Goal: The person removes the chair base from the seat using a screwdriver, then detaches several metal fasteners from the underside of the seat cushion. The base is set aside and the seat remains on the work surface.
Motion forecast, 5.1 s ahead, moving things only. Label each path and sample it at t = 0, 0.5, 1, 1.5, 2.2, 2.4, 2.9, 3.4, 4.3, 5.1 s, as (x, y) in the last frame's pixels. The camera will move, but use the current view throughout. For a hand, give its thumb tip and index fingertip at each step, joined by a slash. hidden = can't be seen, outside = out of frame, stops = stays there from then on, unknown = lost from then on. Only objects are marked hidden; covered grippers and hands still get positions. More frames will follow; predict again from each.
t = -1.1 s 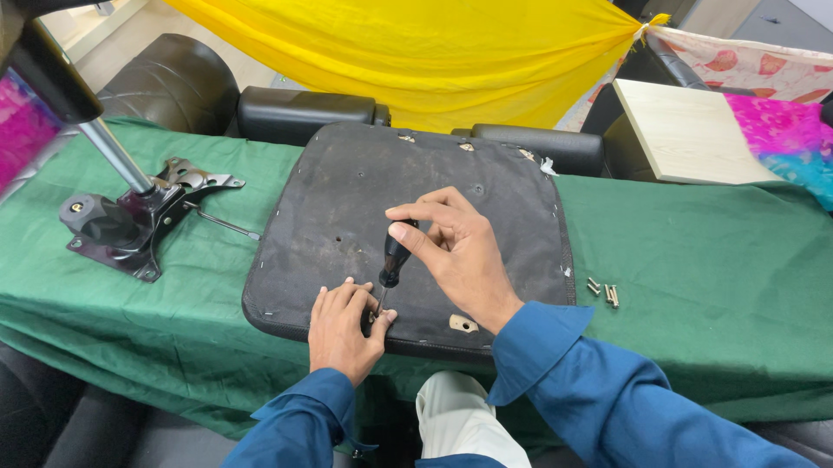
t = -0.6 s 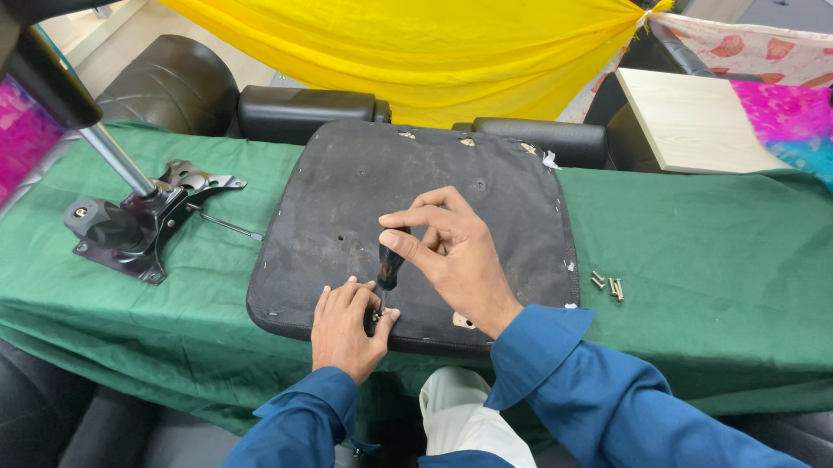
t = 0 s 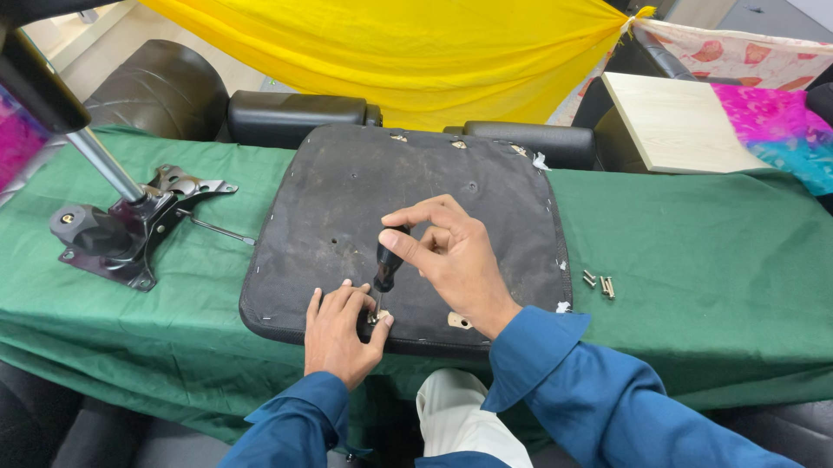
right hand: (389, 238)/(386, 222) (407, 226)/(395, 216) (410, 221)/(389, 214) (400, 228)/(387, 212) (404, 225)/(384, 211) (395, 231)/(384, 217) (401, 229)/(384, 213) (411, 219)/(388, 211) (392, 231)/(385, 217) (395, 222)/(385, 202)

